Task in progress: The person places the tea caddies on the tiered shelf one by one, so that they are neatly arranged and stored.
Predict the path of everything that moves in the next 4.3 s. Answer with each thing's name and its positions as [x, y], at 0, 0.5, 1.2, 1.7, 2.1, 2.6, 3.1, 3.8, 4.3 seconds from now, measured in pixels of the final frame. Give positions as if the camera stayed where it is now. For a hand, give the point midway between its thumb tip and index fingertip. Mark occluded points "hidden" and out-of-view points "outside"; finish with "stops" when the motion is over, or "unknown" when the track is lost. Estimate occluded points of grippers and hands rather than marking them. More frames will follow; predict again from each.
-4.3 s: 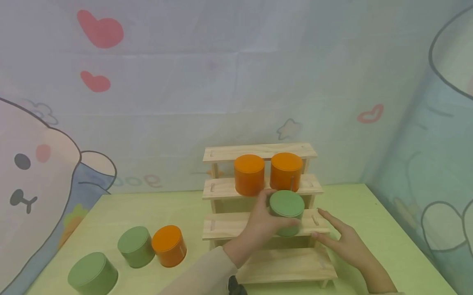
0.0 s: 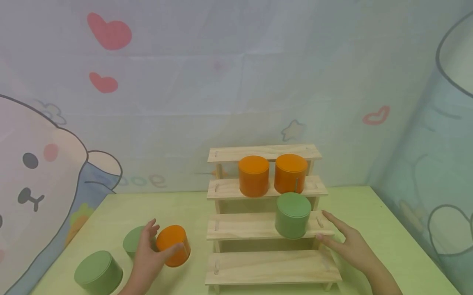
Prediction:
orange tea caddy: [174, 246] [173, 245] [177, 246] [177, 245] [177, 241] [176, 234] [184, 227] [208, 221] [231, 217]
left hand: [170, 226] [174, 227] [178, 231] [179, 233] [179, 229] [180, 221] [190, 214] [212, 211] [233, 206]

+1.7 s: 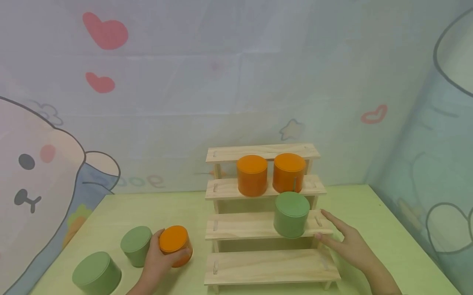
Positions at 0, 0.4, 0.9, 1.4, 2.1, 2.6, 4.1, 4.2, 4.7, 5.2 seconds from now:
orange tea caddy: [176, 246] [175, 242] [174, 234] [183, 227] [206, 221] [229, 216] [255, 215] stops
left hand: [178, 233] [178, 230] [178, 222] [188, 214] [210, 211] [232, 206] [256, 205] [256, 205] [255, 204] [251, 204]

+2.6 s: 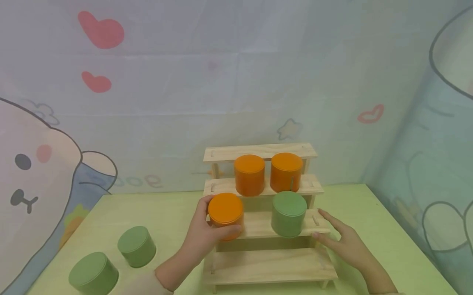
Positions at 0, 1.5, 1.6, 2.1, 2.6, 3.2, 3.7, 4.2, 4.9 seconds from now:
orange tea caddy: [226, 216] [252, 215] stops
left hand: [229, 206] [253, 204] [253, 204] [253, 204] [248, 204] [222, 205] [191, 208] [159, 214] [139, 220]

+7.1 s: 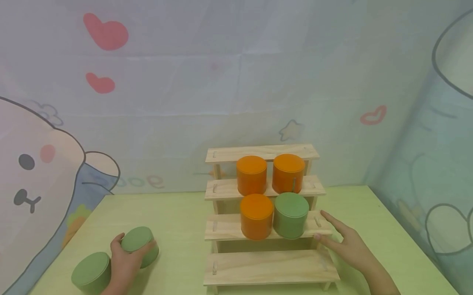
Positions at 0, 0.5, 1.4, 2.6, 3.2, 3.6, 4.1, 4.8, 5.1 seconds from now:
green tea caddy: [140, 247] [145, 242] [171, 250] [234, 260] [270, 265] [286, 266] [296, 261] stops
left hand: [142, 230] [147, 226] [174, 235] [236, 248] [270, 254] [286, 253] [295, 248] stops

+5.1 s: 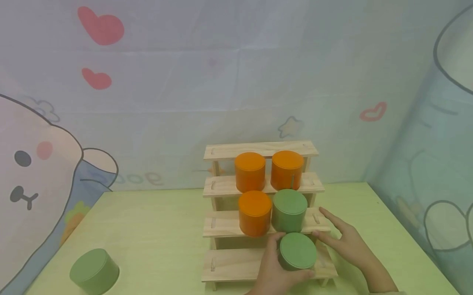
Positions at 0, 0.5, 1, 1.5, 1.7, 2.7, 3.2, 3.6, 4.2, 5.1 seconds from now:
green tea caddy: [95, 271] [95, 271] [95, 271] [95, 271] [95, 271] [95, 271] [95, 271] [95, 271] [94, 271] [103, 264]
left hand: [296, 244] [291, 243] [265, 246] [215, 235] [194, 231] [97, 240] [92, 247] [93, 251] [100, 258] [110, 249]

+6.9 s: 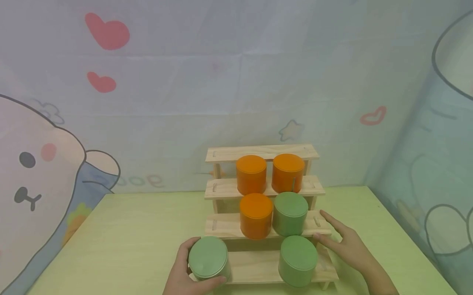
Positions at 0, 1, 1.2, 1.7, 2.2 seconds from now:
green tea caddy: [209, 261] [251, 263] [256, 263] [261, 260] [261, 259]
left hand: [213, 248] [254, 251] [258, 252] [262, 250] [262, 249]

